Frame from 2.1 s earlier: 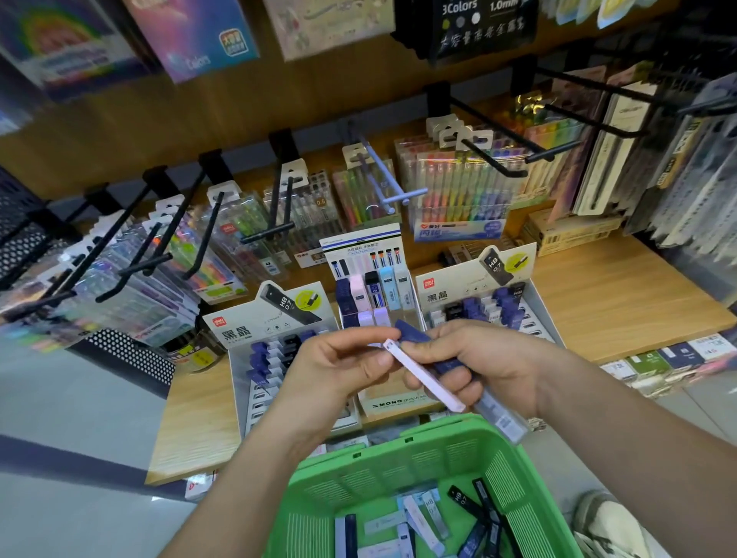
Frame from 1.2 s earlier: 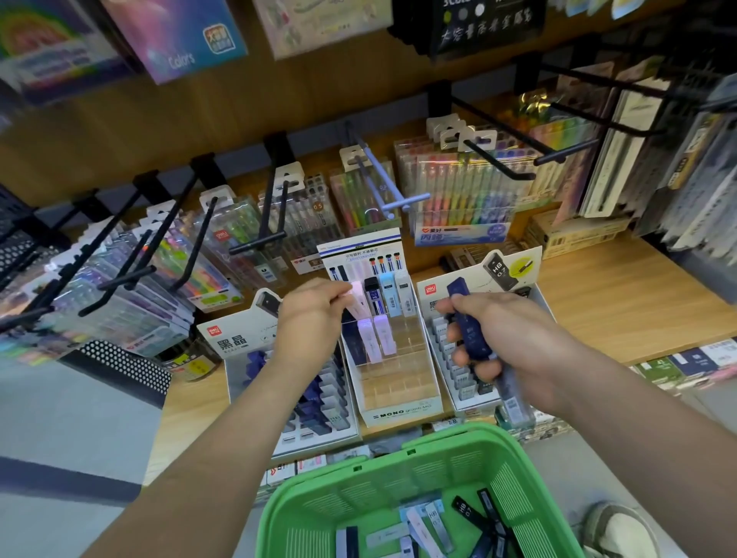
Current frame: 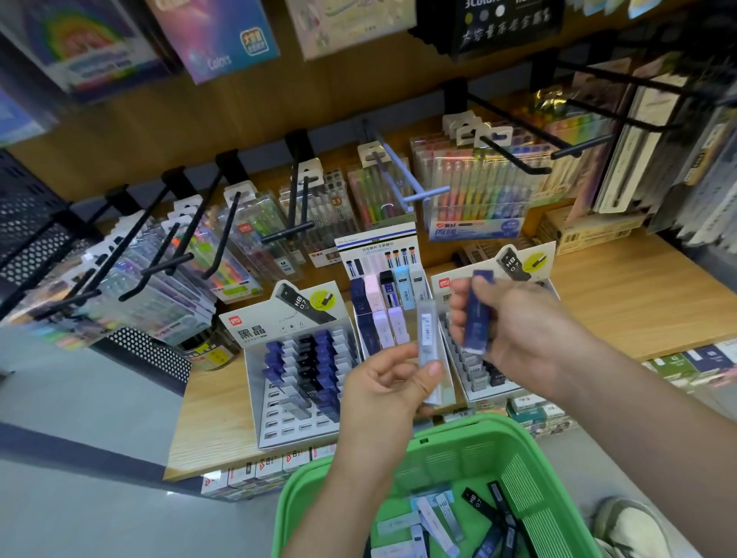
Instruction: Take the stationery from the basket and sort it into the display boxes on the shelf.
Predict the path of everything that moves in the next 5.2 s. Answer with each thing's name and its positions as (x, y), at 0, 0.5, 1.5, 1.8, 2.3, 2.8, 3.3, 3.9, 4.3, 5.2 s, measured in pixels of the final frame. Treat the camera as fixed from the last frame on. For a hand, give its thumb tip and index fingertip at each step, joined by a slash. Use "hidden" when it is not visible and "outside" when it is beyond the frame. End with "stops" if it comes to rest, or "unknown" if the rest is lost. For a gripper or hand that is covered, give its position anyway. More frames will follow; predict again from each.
translucent grey lead case: (428, 345) (423, 351) (313, 372) (275, 395) (296, 415) (294, 412) hidden hidden hidden hidden
navy lead case: (478, 312) (448, 361) (401, 358) (414, 332) (389, 346) (379, 347) (383, 350) (398, 333) (345, 307) (371, 335)
left hand: (442, 365)/(425, 343) (398, 336)/(390, 292) (280, 350)/(280, 340) (253, 372)/(259, 365) (284, 412)/(292, 406) (280, 405)/(287, 406) (357, 373)/(356, 363) (357, 335)/(353, 325) (324, 299)/(326, 293) (364, 325)/(366, 320)
right hand: (463, 279)/(443, 285) (399, 332)/(392, 347) (337, 371)/(337, 363) (378, 346)/(366, 335) (353, 355)/(347, 353) (361, 372)/(359, 356) (362, 346)/(363, 329) (396, 324)/(383, 337) (435, 342)/(419, 337) (429, 377)/(429, 334)

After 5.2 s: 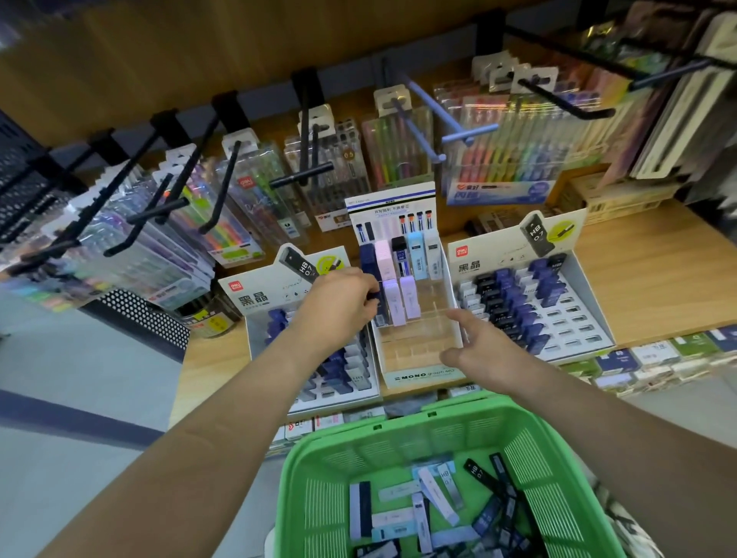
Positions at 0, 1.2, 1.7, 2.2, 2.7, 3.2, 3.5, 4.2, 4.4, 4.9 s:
blue HB lead case: hidden hidden hidden hidden (418, 476) (401, 464) (386, 466) (333, 430) (298, 416) (368, 369)
translucent grey lead case: hidden hidden hidden hidden (438, 480) (425, 476) (411, 475) (412, 469) (446, 418) (467, 290)
blue, white and black striped lead case: hidden hidden hidden hidden (399, 528) (409, 519) (417, 552) (385, 523) (416, 464) (438, 331)
blue, white and black striped lead case: hidden hidden hidden hidden (416, 531) (418, 522) (423, 553) (398, 528) (429, 470) (452, 332)
lilac lead case: hidden hidden hidden hidden (470, 539) (458, 557) outside outside (459, 535) (500, 393)
black striped lead case: hidden hidden hidden hidden hidden hidden hidden (409, 552) (432, 488) (462, 362)
left hand: (375, 294)/(376, 289) outside/(402, 556) outside/(400, 536) outside/(403, 509) (418, 510)/(401, 488) (412, 466)/(395, 455) (398, 463)/(404, 483) (318, 417)/(327, 438) (284, 395)/(264, 379) (336, 357)/(339, 333)
right hand: (443, 351)/(443, 305) outside/(455, 517) outside/(454, 543) (469, 543)/(464, 513) (424, 496)/(423, 504) (403, 504)/(402, 509) (392, 524)/(390, 537) outside/(361, 541) (363, 501)/(376, 464) (399, 364)/(406, 355)

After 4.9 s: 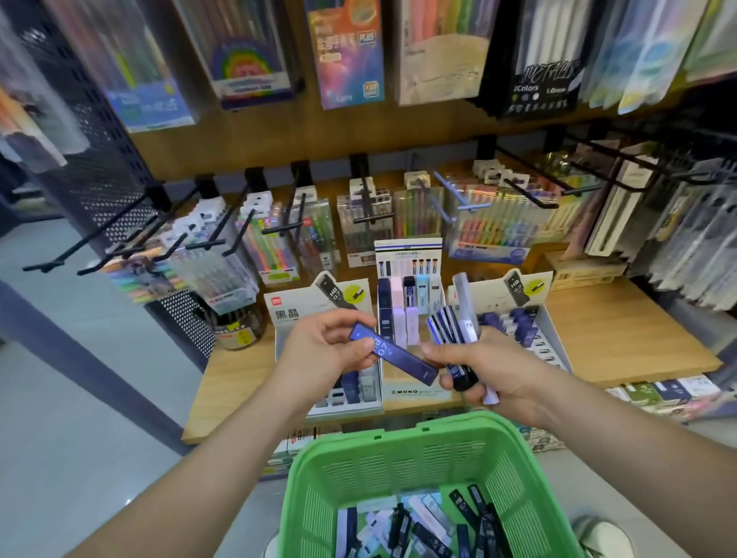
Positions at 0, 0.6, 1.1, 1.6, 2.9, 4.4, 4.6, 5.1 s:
blue HB lead case: (394, 353) (453, 303) (463, 315) (312, 357) (303, 359) hidden hidden hidden
translucent grey lead case: (465, 306) (554, 279) (592, 308) (462, 322) (416, 321) (497, 280) (496, 282) (502, 277)
blue, white and black striped lead case: (443, 334) (527, 307) (569, 329) (448, 360) (391, 357) (412, 289) (414, 290) (417, 292)
blue, white and black striped lead case: (454, 335) (539, 304) (579, 327) (459, 351) (409, 346) (483, 311) (479, 309) (488, 290)
lilac lead case: (485, 380) (572, 346) (612, 373) (498, 390) (433, 388) (497, 337) (495, 340) (502, 339)
black striped lead case: (459, 357) (545, 319) (587, 342) (468, 361) (418, 358) (486, 320) (481, 318) (490, 309)
left hand: (372, 343)/(377, 326) (434, 296)/(444, 286) (452, 292)/(466, 285) (299, 342)/(311, 335) (289, 361)/(297, 359) (405, 275)/(411, 269) (410, 275)/(415, 268) (411, 282)/(411, 275)
right hand: (416, 352)/(418, 353) (511, 308)/(513, 313) (553, 329)/(564, 340) (436, 362)/(448, 356) (384, 354)/(392, 353) (466, 305)/(465, 309) (463, 301)/(461, 308) (462, 286)/(464, 299)

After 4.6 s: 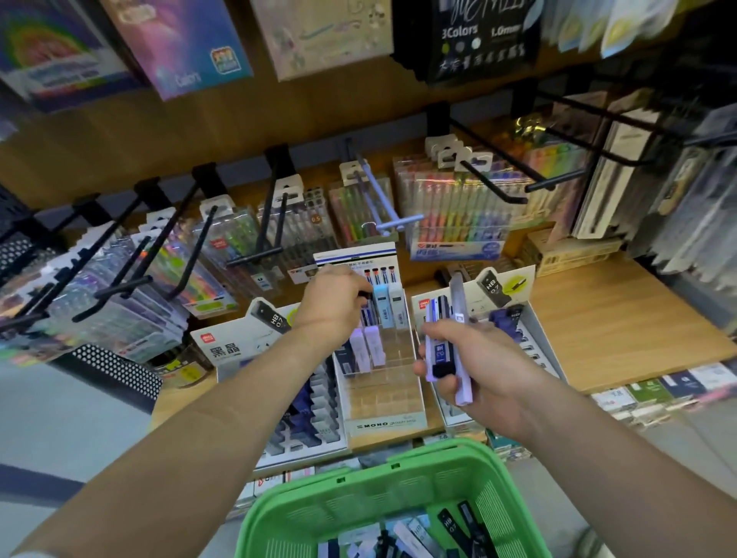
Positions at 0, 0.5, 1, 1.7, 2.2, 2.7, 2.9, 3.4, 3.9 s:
translucent grey lead case: (458, 300) (464, 297) (428, 314) (442, 296) (461, 290) (456, 290) (453, 291) (450, 291) (410, 309)
blue, white and black striped lead case: (440, 337) (447, 315) (418, 323) (384, 329) (361, 309) (367, 309) (367, 308) (367, 312) hidden
lilac lead case: hidden hidden hidden hidden hidden (439, 334) (437, 337) (432, 334) (396, 347)
lilac lead case: (462, 377) (468, 382) (464, 406) (467, 394) (472, 384) (469, 382) (468, 384) (466, 383) (446, 391)
black striped lead case: (443, 349) (451, 341) (431, 351) (438, 334) (451, 336) (448, 338) (446, 339) (442, 338) (412, 355)
left hand: (362, 290)/(370, 279) (367, 297)/(367, 286) (434, 310)/(423, 328) (376, 330)/(375, 311) (347, 295)/(355, 286) (360, 292)/(368, 277) (363, 291)/(369, 278) (365, 299)/(368, 286) (407, 274)/(420, 281)
right hand: (418, 330)/(418, 337) (413, 315)/(419, 328) (382, 354)/(395, 346) (409, 331)/(412, 333) (432, 319)/(430, 320) (427, 329)/(422, 320) (426, 330)/(421, 321) (418, 329)/(414, 323) (389, 362)/(364, 351)

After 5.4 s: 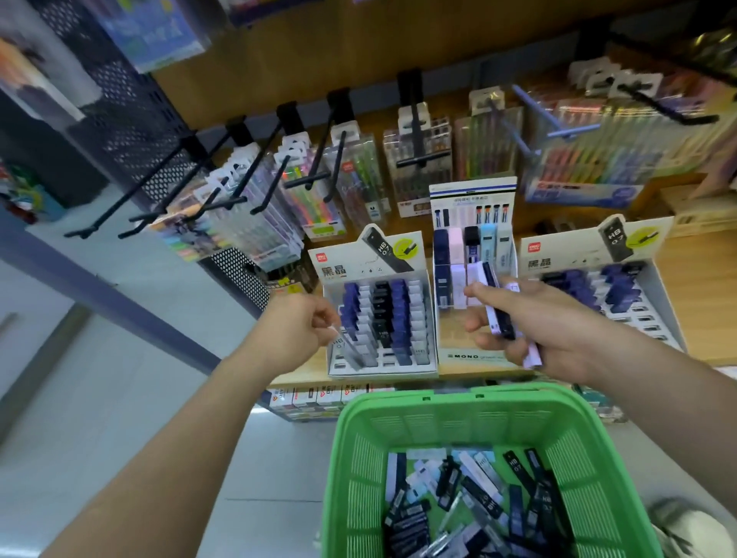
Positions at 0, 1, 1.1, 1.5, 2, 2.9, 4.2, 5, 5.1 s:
translucent grey lead case: (348, 349) (332, 304) (331, 301) (334, 302) (336, 295) hidden hidden hidden hidden
lilac lead case: (484, 297) (475, 310) (473, 310) (476, 310) (466, 308) (478, 307) (456, 269) (477, 278) (477, 279)
lilac lead case: (527, 347) (529, 360) (527, 359) (530, 359) (515, 349) (555, 327) (592, 328) (593, 337) (592, 338)
black striped lead case: (499, 304) (495, 316) (492, 316) (494, 318) (485, 316) (532, 289) (572, 286) (565, 287) (562, 287)
left hand: (333, 335)/(336, 329) (325, 296)/(332, 298) (324, 292)/(335, 288) (324, 290)/(334, 290) (328, 286)/(336, 281) (467, 321)/(463, 310) (449, 265)/(450, 262) (464, 269)/(464, 264) (467, 273)/(466, 265)
right hand: (468, 286)/(462, 294) (465, 306)/(457, 317) (463, 305)/(456, 317) (464, 309)/(457, 318) (457, 310)/(447, 315) (493, 276)/(496, 292) (554, 273)/(544, 276) (548, 273)/(536, 278) (545, 274)/(533, 277)

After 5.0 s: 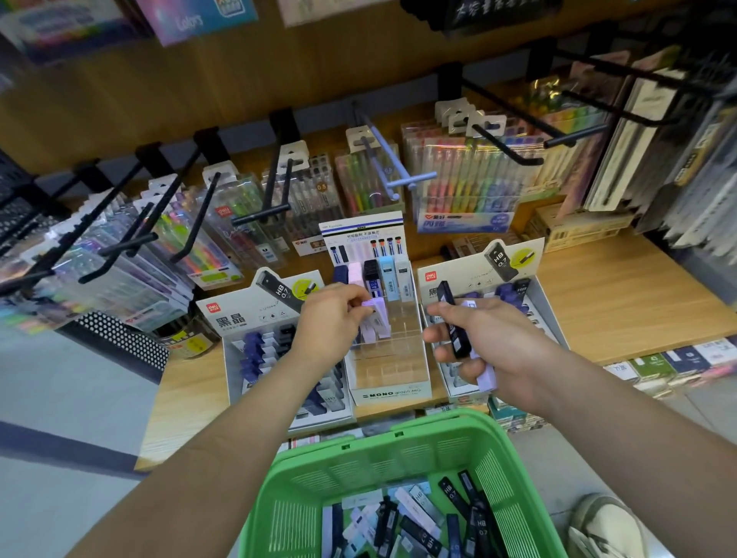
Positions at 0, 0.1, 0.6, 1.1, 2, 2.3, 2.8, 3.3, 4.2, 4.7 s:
lilac lead case: (375, 316) (377, 316) (388, 312) (395, 315) (392, 312) (392, 312) (392, 312) (392, 312) (392, 312) hidden
lilac lead case: (484, 368) (482, 369) (478, 366) (485, 365) (439, 339) (413, 333) (402, 361) (359, 325) (392, 279) (408, 311)
black striped lead case: (454, 320) (451, 320) (448, 319) (449, 305) (388, 376) (415, 372) (441, 379) (421, 333) (472, 295) (468, 293)
left hand: (366, 305)/(366, 299) (370, 308)/(370, 300) (378, 300)/(380, 295) (391, 307)/(392, 299) (378, 353)/(393, 335) (402, 355)/(394, 339) (388, 347)/(394, 327) (325, 308)/(336, 311) (377, 265)/(379, 264) (408, 302)/(407, 296)
right hand: (436, 307)/(428, 312) (434, 308)/(425, 311) (431, 308)/(421, 311) (442, 290)/(424, 303) (427, 341)/(406, 322) (399, 334)/(398, 331) (389, 358)/(385, 356) (400, 322)/(391, 334) (465, 284)/(450, 295) (461, 287)/(445, 294)

